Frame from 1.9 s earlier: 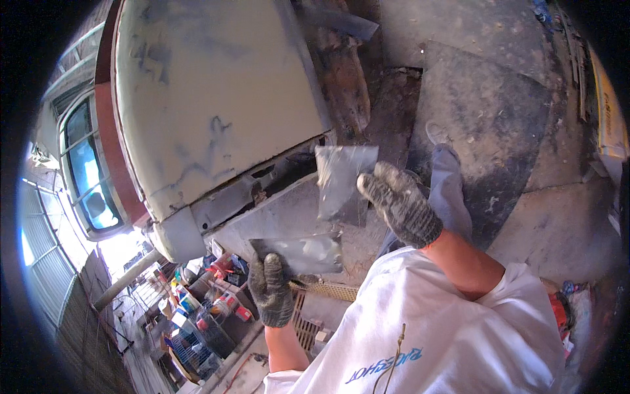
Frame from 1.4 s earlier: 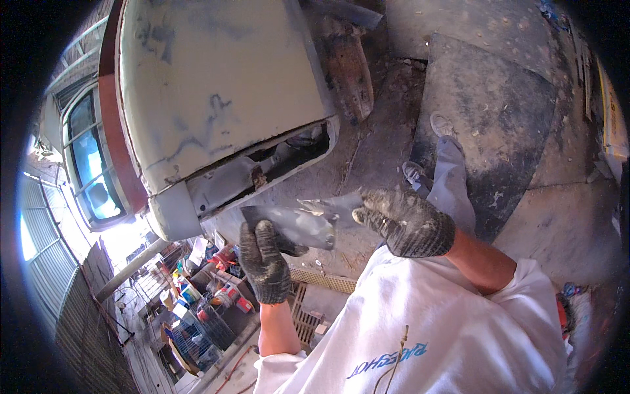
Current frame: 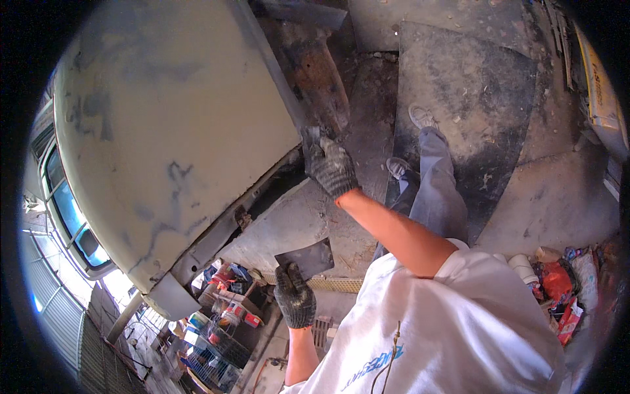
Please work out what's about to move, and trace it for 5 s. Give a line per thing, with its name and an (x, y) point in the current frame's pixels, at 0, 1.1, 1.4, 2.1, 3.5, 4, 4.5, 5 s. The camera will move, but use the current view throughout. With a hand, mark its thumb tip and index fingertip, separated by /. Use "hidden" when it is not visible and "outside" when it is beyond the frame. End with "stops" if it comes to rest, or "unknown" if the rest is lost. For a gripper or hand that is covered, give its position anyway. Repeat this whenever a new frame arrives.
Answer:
small silver putty scraper: (314, 141) (262, 103) (291, 76) (350, 118) (541, 13) hidden hidden hidden
small dark putty scraper: (306, 259) (309, 252) (310, 249) (255, 226) (374, 65) (368, 33) outside hidden
left hand: (293, 271)/(295, 268) (293, 262)/(297, 263) (294, 260)/(303, 260) (242, 264)/(231, 248) (358, 60)/(373, 60) (333, 37)/(342, 31) outside unknown
right hand: (312, 146)/(313, 139) (257, 93)/(260, 89) (298, 75)/(302, 78) (379, 141)/(370, 115) (549, 18)/(542, 8) unknown

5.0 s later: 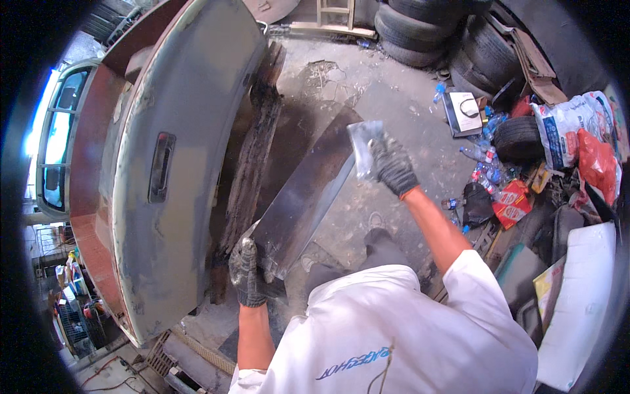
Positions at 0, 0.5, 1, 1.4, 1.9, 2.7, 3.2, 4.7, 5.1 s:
small silver putty scraper: (365, 148) (323, 152) (296, 53) (305, 17) outside outside outside outside outside
small dark putty scraper: (274, 288) hidden hidden hidden hidden hidden hidden outside outside
long flexible steel blade: (308, 191) (360, 74) (313, 1) outside outside outside outside outside outside
left hand: (252, 237)/(261, 223) (287, 132)/(298, 125) (268, 39)/(283, 43) (255, 21)/(268, 24) outside outside outside outside outside
right hand: (342, 199)/(339, 177) (346, 138)/(352, 111) (314, 46)/(312, 40) (304, 44)/(301, 35) outside outside outside outside outside

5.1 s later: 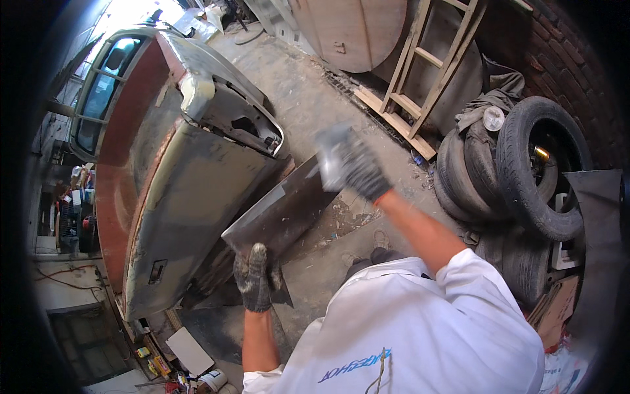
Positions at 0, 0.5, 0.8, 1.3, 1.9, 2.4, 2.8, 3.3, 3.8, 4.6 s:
small silver putty scraper: (334, 156) (261, 209) (294, 183) (295, 179) (315, 191) (298, 226) (346, 160) (298, 233) (312, 191) (307, 190)
small dark putty scraper: (279, 287) (289, 277) (289, 279) (277, 279) (278, 287) (269, 298) (275, 302) (274, 283) (275, 277) (279, 269)
long flexible steel blade: (289, 205) (322, 190) (293, 203) (311, 216) (295, 222) (273, 240) (290, 216) (296, 185) (277, 182) (269, 171)
left hand: (261, 244)/(264, 240) (281, 237)/(286, 241) (283, 233)/(286, 240) (274, 233)/(282, 238) (283, 254)/(285, 225) (247, 241)/(266, 233) (241, 247)/(247, 233) (246, 232)/(255, 216) (241, 222)/(248, 205) (242, 219)/(247, 200)
right hand: (325, 170)/(331, 148) (283, 222)/(277, 195) (301, 187)/(296, 165) (307, 180)/(302, 161) (316, 180)/(313, 175) (307, 224)/(296, 216) (345, 179)/(344, 156) (311, 225)/(307, 201) (310, 220)/(306, 202) (304, 197)/(309, 187)

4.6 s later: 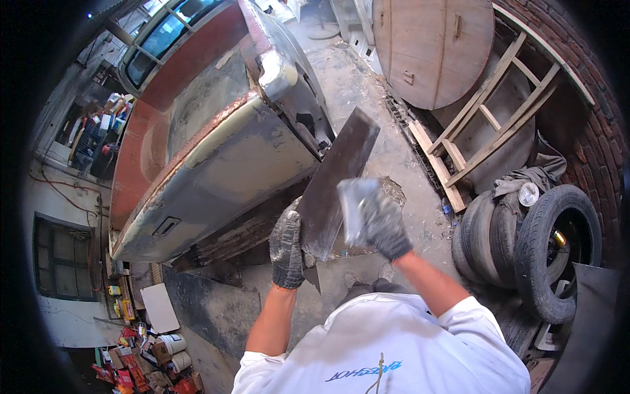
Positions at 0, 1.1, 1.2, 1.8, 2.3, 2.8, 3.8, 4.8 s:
small silver putty scraper: (357, 209) (368, 222) (374, 212) (347, 200) (349, 198) (341, 187) (348, 229) (411, 160)
small dark putty scraper: (311, 275) hidden hidden hidden (319, 285) (322, 286) hidden (295, 290)
long flexible steel blade: (335, 180) (355, 219) (357, 221) (376, 205) (362, 237) (346, 229) (326, 244) (346, 203)
left hand: (294, 216)/(302, 199) (307, 220)/(312, 223) (311, 215)/(317, 224) (318, 217)/(323, 223) (328, 236)/(333, 244) (326, 245)/(325, 233) (305, 262)/(311, 245) (288, 225)/(301, 210)
right hand: (353, 215)/(359, 206) (373, 222)/(368, 204) (384, 213)/(384, 195) (360, 196)/(373, 182) (348, 205)/(352, 194) (354, 191)/(357, 171) (364, 247)/(354, 225) (408, 178)/(413, 156)

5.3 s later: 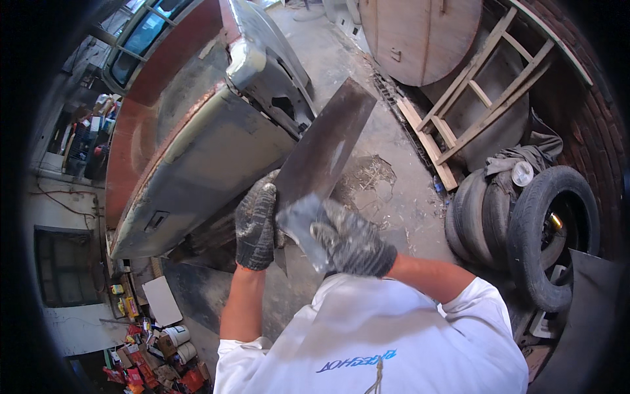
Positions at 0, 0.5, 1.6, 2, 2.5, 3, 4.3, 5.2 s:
small silver putty scraper: (305, 229) (361, 106) (284, 66) (314, 66) (326, 113) (344, 104) (388, 36) (376, 64)
small dark putty scraper: (280, 258) (233, 238) (170, 180) (186, 165) (296, 121) (300, 158) (396, 59) (354, 70)
long flexible steel blade: (323, 150) (254, 127) (207, 77) stops
left hand: (269, 188)/(278, 175) (203, 180)/(210, 166) (170, 135)/(173, 140) (152, 138)/(159, 133) (244, 115)/(256, 103) (319, 158)/(309, 157) (402, 60)/(397, 59) (348, 72)/(343, 77)
right hand: (330, 207)/(323, 180) (359, 124)/(358, 99) (292, 67)/(285, 65) (321, 65)/(315, 65) (331, 101)/(321, 109) (351, 105)/(345, 105) (398, 45)/(391, 40) (390, 65)/(378, 51)

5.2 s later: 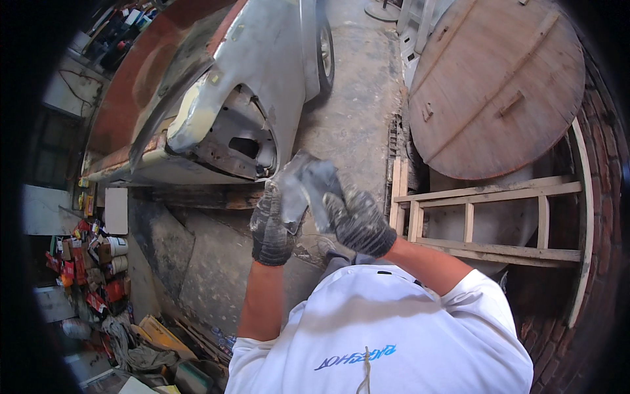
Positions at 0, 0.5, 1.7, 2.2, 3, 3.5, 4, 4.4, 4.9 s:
small silver putty scraper: (321, 192) (319, 191) (343, 178) (342, 168) (329, 173) (323, 183) (318, 209) (317, 208) (325, 176)
small dark putty scraper: (293, 185) (298, 194) (303, 205) (315, 210) (310, 213) (297, 205) (285, 201) hidden hidden
left hand: (276, 195)/(283, 182) (289, 199)/(291, 184) (296, 230)/(284, 210) (306, 228)/(297, 205) (304, 230)/(286, 206) (307, 235)/(301, 212) (305, 230)/(299, 208) (339, 234)/(327, 202) (344, 221)/(337, 193)
right hand: (339, 199)/(339, 173) (337, 198)/(336, 172) (334, 211)/(333, 187) (342, 190)/(337, 170) (338, 191)/(339, 171) (329, 211)/(332, 186) (342, 201)/(342, 175) (333, 231)/(328, 202) (343, 181)/(345, 161)

